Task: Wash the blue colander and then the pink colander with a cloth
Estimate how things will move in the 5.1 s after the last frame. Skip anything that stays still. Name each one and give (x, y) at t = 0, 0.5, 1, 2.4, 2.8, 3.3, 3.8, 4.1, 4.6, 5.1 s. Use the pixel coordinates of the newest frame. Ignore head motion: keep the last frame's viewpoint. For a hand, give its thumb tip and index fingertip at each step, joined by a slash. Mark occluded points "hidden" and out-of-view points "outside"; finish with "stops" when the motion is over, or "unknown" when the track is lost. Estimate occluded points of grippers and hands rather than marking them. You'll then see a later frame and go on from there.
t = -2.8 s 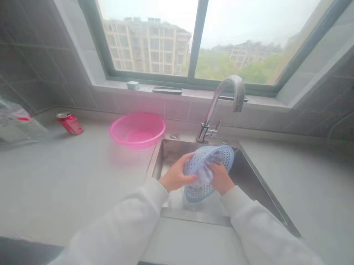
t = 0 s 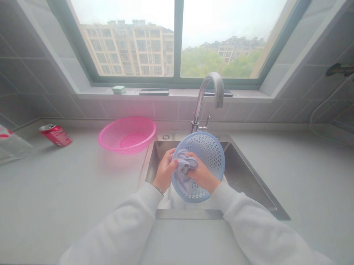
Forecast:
blue plastic colander: (198, 166) (195, 162) (190, 169) (192, 163) (192, 166) (192, 163) (199, 166) (200, 173) (202, 172) (193, 166)
lavender-gray cloth: (185, 168) (181, 173) (205, 153) (193, 170) (206, 153) (190, 184) (188, 175) (188, 177) (188, 169) (206, 152)
left hand: (178, 158)/(178, 151) (173, 154)/(173, 148) (190, 179)/(182, 149) (192, 181)/(182, 148) (192, 177)/(186, 151) (192, 179)/(187, 154) (189, 172)/(185, 151) (189, 171)/(187, 155) (186, 163)/(187, 151) (195, 182)/(181, 150)
right hand: (185, 173)/(180, 160) (185, 179)/(176, 173) (193, 159)/(195, 148) (183, 175)/(179, 159) (194, 158)/(191, 150) (187, 172)/(182, 161) (185, 175)/(179, 164) (188, 174)/(184, 164) (185, 171)/(182, 159) (198, 154)/(202, 147)

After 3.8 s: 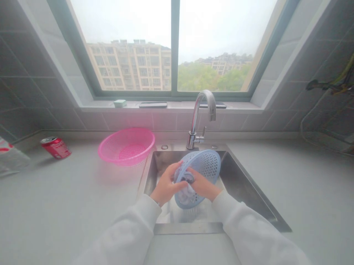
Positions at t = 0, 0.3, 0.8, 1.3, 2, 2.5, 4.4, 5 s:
lavender-gray cloth: (187, 186) (187, 188) (186, 180) (203, 162) (183, 175) (186, 190) (178, 200) (179, 185)
left hand: (188, 182)/(183, 162) (188, 182)/(185, 165) (184, 174)/(185, 161) (194, 193)/(180, 160) (179, 172)/(170, 157) (184, 179)/(177, 157) (184, 177)/(178, 160) (176, 168)/(178, 160)
right hand: (183, 186)/(178, 174) (187, 185)/(182, 175) (184, 182)/(181, 170) (196, 164)/(200, 157) (183, 193)/(172, 174) (184, 194)/(174, 182) (187, 202)/(175, 198) (183, 189)/(175, 179)

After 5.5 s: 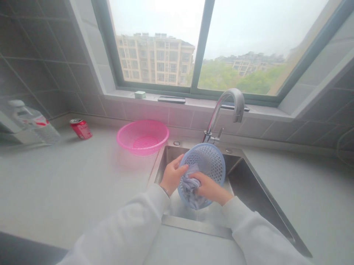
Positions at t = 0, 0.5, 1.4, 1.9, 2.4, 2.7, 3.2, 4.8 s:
blue plastic colander: (202, 174) (203, 171) (212, 168) (204, 167) (205, 168) (209, 168) (206, 170) (203, 176)
lavender-gray cloth: (191, 187) (203, 197) (192, 190) (197, 190) (197, 190) (188, 199) (195, 192) hidden
left hand: (190, 166)/(187, 155) (190, 169)/(187, 154) (194, 172)/(191, 156) (191, 171)/(187, 154) (192, 173)/(188, 156) (194, 175)/(191, 157) (193, 174)/(189, 157) (191, 165)/(188, 155)
right hand: (197, 191)/(187, 179) (203, 194)/(193, 190) (194, 181)/(188, 170) (200, 189)/(191, 182) (200, 188)/(193, 182) (194, 190)/(184, 176) (198, 190)/(189, 182) unknown

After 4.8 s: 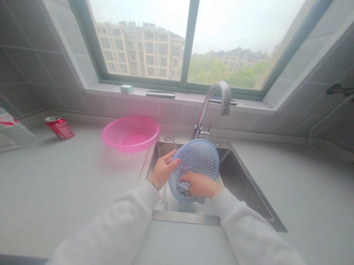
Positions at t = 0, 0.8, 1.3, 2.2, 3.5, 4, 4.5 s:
blue plastic colander: (194, 169) (197, 174) (194, 171) (192, 169) (187, 148) (186, 151) (193, 151)
lavender-gray cloth: hidden (188, 171) (181, 182) (188, 182) (197, 152) (220, 163) (215, 170)
left hand: (181, 159)/(179, 150) (186, 164)/(184, 153) (179, 158)/(181, 151) (180, 160)/(178, 150) (164, 153)/(164, 142) (172, 166)/(171, 150) (182, 185)/(194, 174)

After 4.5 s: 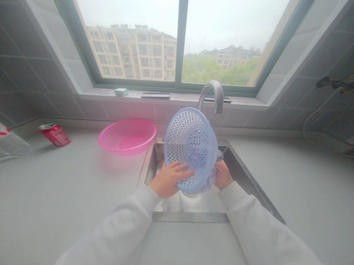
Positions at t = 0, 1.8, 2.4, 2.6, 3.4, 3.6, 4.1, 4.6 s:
blue plastic colander: (191, 150) hidden (177, 164) (177, 162) (176, 173) (178, 171) (177, 168) (176, 168)
lavender-gray cloth: (213, 168) (202, 162) (185, 167) (192, 163) (189, 169) (196, 173) (192, 176) (190, 183)
right hand: (208, 157)/(202, 152) (199, 172)/(196, 166) (184, 184)/(178, 184) (188, 173)/(186, 170) (185, 181)/(183, 178) (197, 165)/(194, 160) (194, 172)/(190, 167) (191, 181)/(189, 180)

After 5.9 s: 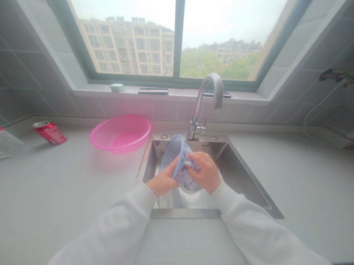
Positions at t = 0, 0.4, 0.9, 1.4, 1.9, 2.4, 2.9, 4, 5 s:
blue plastic colander: (175, 160) (178, 160) (173, 158) (177, 165) (176, 167) (177, 172) (181, 178) (176, 169) (178, 170)
lavender-gray cloth: (189, 172) (189, 174) (190, 169) (181, 180) (184, 186) (192, 176) (202, 168) (184, 188) (199, 168)
left hand: (180, 188)/(186, 153) (175, 187)/(189, 156) (183, 188)/(189, 156) (176, 159)/(181, 159) (178, 163)/(183, 160) (184, 171)/(191, 169) (188, 184)/(193, 181) (177, 190)/(188, 156) (180, 196)/(192, 164)
right hand: (187, 166)/(186, 158) (191, 167)/(186, 162) (186, 166)/(188, 153) (182, 176)/(179, 172) (181, 180)/(179, 176) (190, 169)/(187, 164) (198, 157)/(196, 155) (184, 180)/(180, 175) (199, 155)/(196, 154)

